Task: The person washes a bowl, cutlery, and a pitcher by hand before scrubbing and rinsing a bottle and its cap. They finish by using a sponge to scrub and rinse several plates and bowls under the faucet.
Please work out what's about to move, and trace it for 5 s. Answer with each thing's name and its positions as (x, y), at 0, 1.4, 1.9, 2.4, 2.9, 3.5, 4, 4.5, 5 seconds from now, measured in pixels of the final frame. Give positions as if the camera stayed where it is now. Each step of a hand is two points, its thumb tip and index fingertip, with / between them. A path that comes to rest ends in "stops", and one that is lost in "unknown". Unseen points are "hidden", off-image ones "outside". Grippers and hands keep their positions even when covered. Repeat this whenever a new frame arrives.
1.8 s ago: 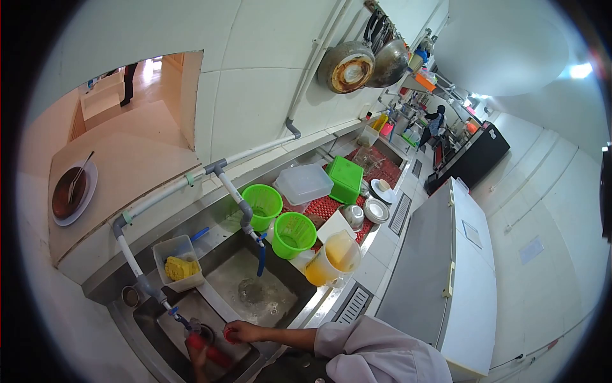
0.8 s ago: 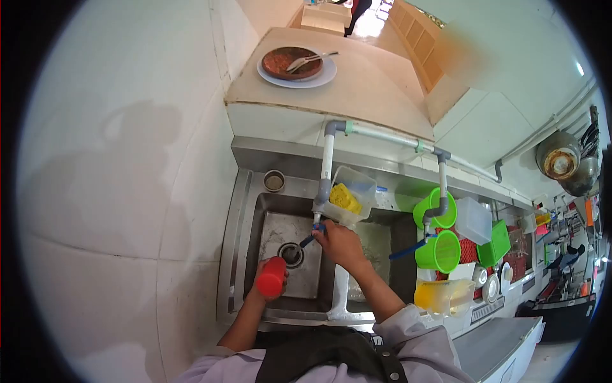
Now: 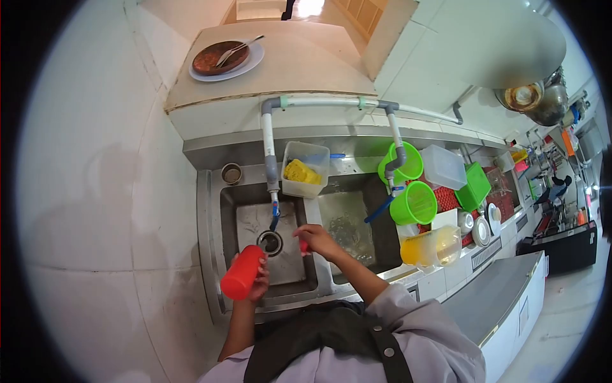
red squeeze bottle: (243, 272) (324, 275) (407, 280) (420, 295) (411, 293) (342, 263) (297, 278) (339, 274) (476, 268)
red bottle cap: (304, 246) hidden (442, 271) (442, 280) (429, 270) hidden hidden hidden hidden
clear plastic pitcher: (431, 248) (431, 248) (431, 248) (431, 248) (431, 248) (434, 246) (415, 270) (419, 267) (439, 309)
left hand: (236, 255)/(265, 255) (318, 252)/(325, 252) (411, 285)/(414, 263) (425, 299)/(420, 269) (420, 292)/(413, 258) (334, 235)/(358, 226) (295, 260)/(316, 251) (332, 262)/(355, 251) (484, 247)/(488, 254)
right hand: (299, 230)/(294, 237) (359, 274)/(360, 272) (439, 279)/(442, 267) (443, 287)/(442, 278) (431, 278)/(430, 265) (416, 264)/(419, 261) (407, 267)/(408, 255) (394, 276)/(391, 271) (448, 312)/(437, 319)

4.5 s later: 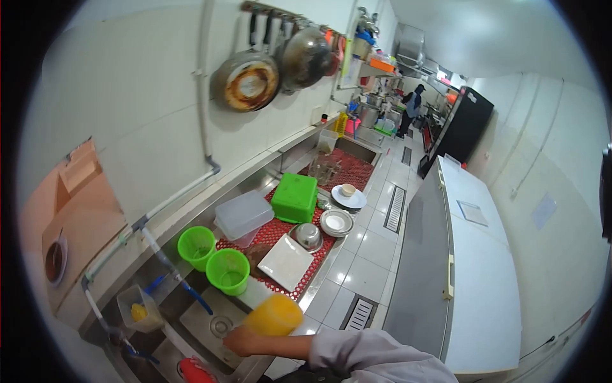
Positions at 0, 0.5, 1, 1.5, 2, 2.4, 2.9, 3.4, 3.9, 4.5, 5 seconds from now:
red squeeze bottle: (196, 372) (318, 279) (377, 205) (409, 170) (401, 149) (408, 135) (410, 127) (411, 123) (416, 118) stops
clear plastic pitcher: (269, 321) (366, 311) (397, 274) (415, 250) (415, 212) (423, 189) (419, 172) (421, 164) (428, 159) (416, 136) (414, 138)
left hand: (182, 368)/(195, 349) (306, 256)/(325, 253) (372, 193)/(383, 196) (407, 161)/(414, 166) (397, 143)/(403, 145) (406, 129)/(411, 132) (407, 123)/(411, 125) (409, 119)/(412, 121) (414, 115)/(417, 117) (405, 113)/(408, 115) (408, 114)/(408, 114)
right hand: (238, 348)/(237, 345) (370, 311)/(370, 322) (402, 285)/(402, 294) (414, 241)/(414, 248) (417, 215)/(418, 220) (422, 193)/(422, 196) (419, 175)/(418, 178) (423, 167)/(423, 168) (424, 159)/(423, 160) (420, 140)/(420, 142) (418, 141)/(418, 141)

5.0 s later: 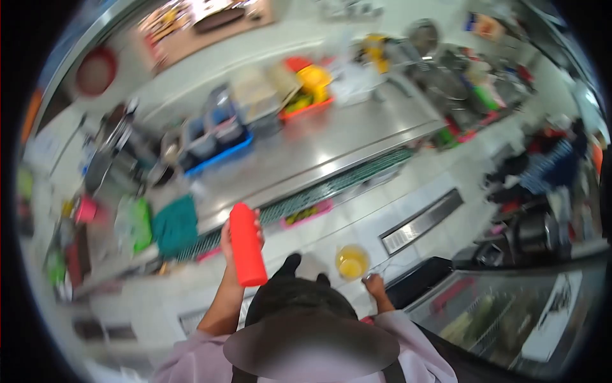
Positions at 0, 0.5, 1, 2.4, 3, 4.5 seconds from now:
red squeeze bottle: (247, 245) (211, 327) (192, 348) (219, 327) (236, 317) (232, 233)
clear plastic pitcher: (352, 262) (302, 263) (236, 293) (194, 265) stops
left hand: (228, 220)/(249, 210) (187, 316)/(198, 302) (177, 346)/(180, 334) (213, 324)/(217, 322) (233, 321)/(225, 313) (262, 337)/(262, 338)
right hand: (360, 280)/(367, 279) (323, 274)/(325, 268) (246, 288)/(257, 292) (214, 295)/(216, 295) (237, 314)/(243, 313) (239, 243)/(238, 232)

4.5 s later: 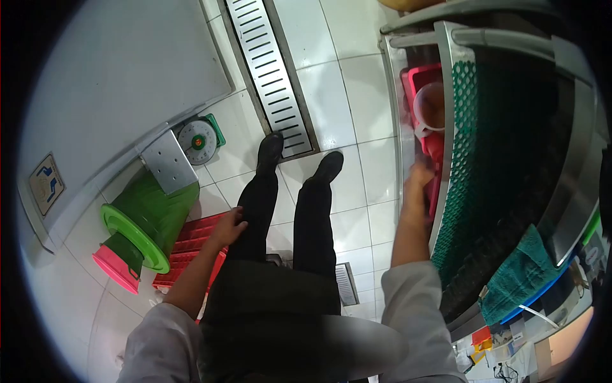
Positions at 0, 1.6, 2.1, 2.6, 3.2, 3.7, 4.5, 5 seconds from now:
left hand: (246, 225)/(240, 208) outside/(149, 3) unknown

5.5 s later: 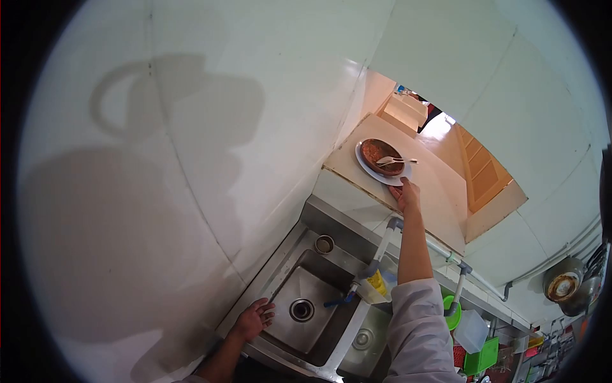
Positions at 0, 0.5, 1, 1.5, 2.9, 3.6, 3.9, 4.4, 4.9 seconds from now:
white plate: (383, 163) (381, 183) (314, 287) (291, 322) stops
shallow brown bowl: (382, 157) (379, 177) (307, 287) (289, 326) stops
metal spoon and fork: (393, 160) (392, 181) (337, 281) (305, 312) hidden hidden hidden (300, 309) (308, 317)
yellow sponge: (377, 282) (377, 282) (377, 282) (377, 282) (371, 277) (378, 266) (361, 335) (297, 327) (303, 331)
left hand: (256, 305)/(266, 301) (296, 272)/(305, 268) (275, 249)/(292, 247) (272, 316)/(267, 308) (312, 321)/(308, 317) (311, 314)/(311, 312) (306, 306)/(306, 304) (303, 309)/(303, 310) (311, 308)/(308, 316)
right hand: (401, 179)/(399, 179) (394, 205)/(395, 198) (344, 308)/(350, 294) (317, 326)/(317, 316) (385, 281)/(388, 275) (385, 275)/(398, 268) (369, 330)/(368, 315) (309, 335)/(305, 322) (311, 339)/(314, 326)

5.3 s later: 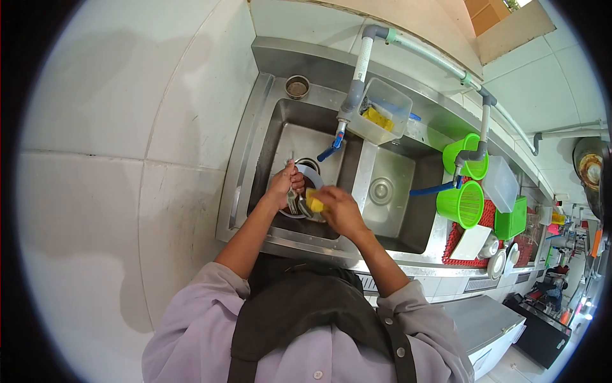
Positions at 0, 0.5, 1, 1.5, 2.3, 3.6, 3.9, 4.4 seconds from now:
metal spoon and fork: (294, 190) (294, 191) (295, 179) (311, 168) hidden (490, 196) (509, 186) (484, 161)
yellow sponge: (315, 200) (319, 198) (395, 125) (376, 113) stops
left hand: (293, 160)/(293, 175) (285, 153)/(287, 169) (289, 160)/(292, 164) (306, 157)/(310, 158) (307, 178)/(308, 178) (309, 181)/(309, 186) (429, 209)/(430, 208) (489, 147)/(494, 141)
right hand: (321, 214)/(310, 202) (321, 201)/(316, 187) (394, 124)/(407, 109) (335, 143)/(336, 124) (308, 171)/(302, 172) (505, 192)/(501, 189) (519, 181)/(519, 177) (484, 208)/(492, 196)

